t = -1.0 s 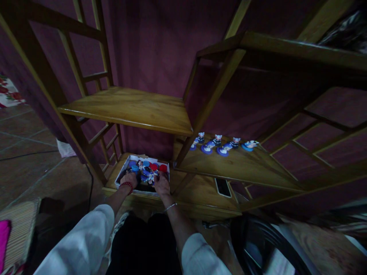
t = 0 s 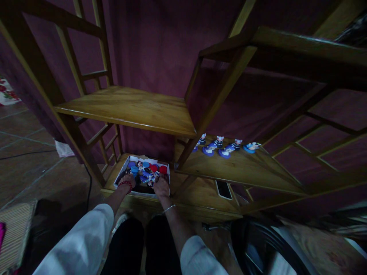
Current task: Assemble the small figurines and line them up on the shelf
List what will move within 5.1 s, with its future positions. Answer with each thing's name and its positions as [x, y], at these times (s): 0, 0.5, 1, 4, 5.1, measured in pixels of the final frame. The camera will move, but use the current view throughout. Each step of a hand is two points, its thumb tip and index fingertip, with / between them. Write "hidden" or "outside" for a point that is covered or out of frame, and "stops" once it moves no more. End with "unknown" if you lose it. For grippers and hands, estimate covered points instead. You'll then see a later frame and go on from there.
left hand: [132, 181]/[133, 181] [135, 181]/[136, 178] [134, 179]/[137, 176] [135, 177]/[132, 175] [136, 177]/[137, 174]

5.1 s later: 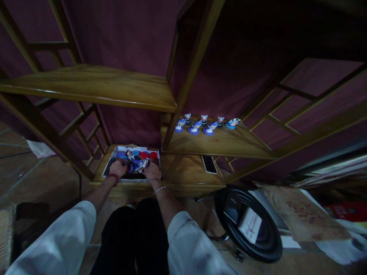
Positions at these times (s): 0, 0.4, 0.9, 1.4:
right hand: [148, 164]/[148, 161] [147, 164]/[147, 160] [144, 164]/[144, 159] [141, 165]/[140, 161]

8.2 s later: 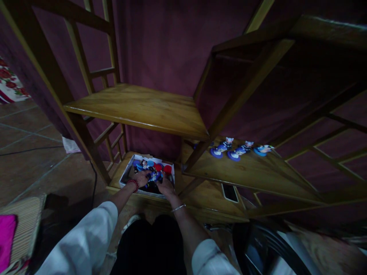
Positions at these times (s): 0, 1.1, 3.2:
right hand: [157, 182]/[161, 173] [159, 183]/[157, 180] [159, 182]/[161, 180]

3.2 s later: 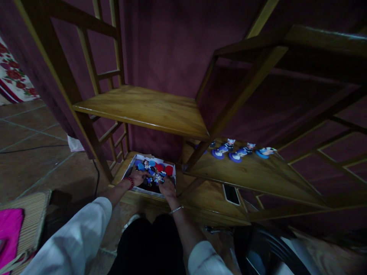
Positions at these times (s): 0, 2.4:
left hand: [145, 179]/[150, 177] [155, 174]/[150, 181]
right hand: [160, 181]/[162, 180] [154, 186]/[154, 178]

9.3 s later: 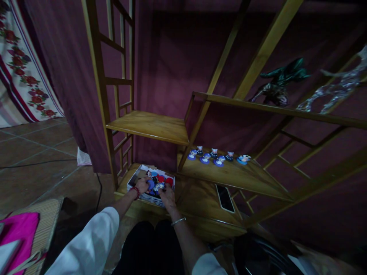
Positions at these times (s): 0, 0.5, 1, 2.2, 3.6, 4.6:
round purple figurine base: [151, 185] [151, 189] [152, 193] [152, 196] [155, 202] [155, 202]
left hand: [149, 184]/[153, 181] [151, 189]/[154, 184] [152, 194]/[156, 188] [158, 201]/[157, 190] [153, 199]/[155, 194] [154, 200]/[154, 200]
right hand: [161, 188]/[162, 184] [162, 193]/[164, 186] [160, 196]/[161, 188] [160, 198]/[161, 190] [161, 198]/[160, 193] [159, 197]/[161, 189]

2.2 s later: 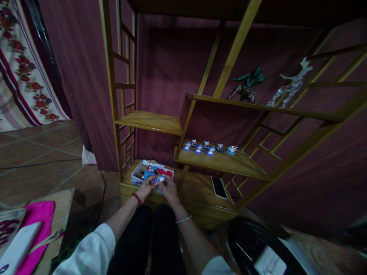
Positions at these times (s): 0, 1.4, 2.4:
left hand: [159, 183]/[159, 176] [155, 183]/[157, 180] [156, 183]/[156, 183]

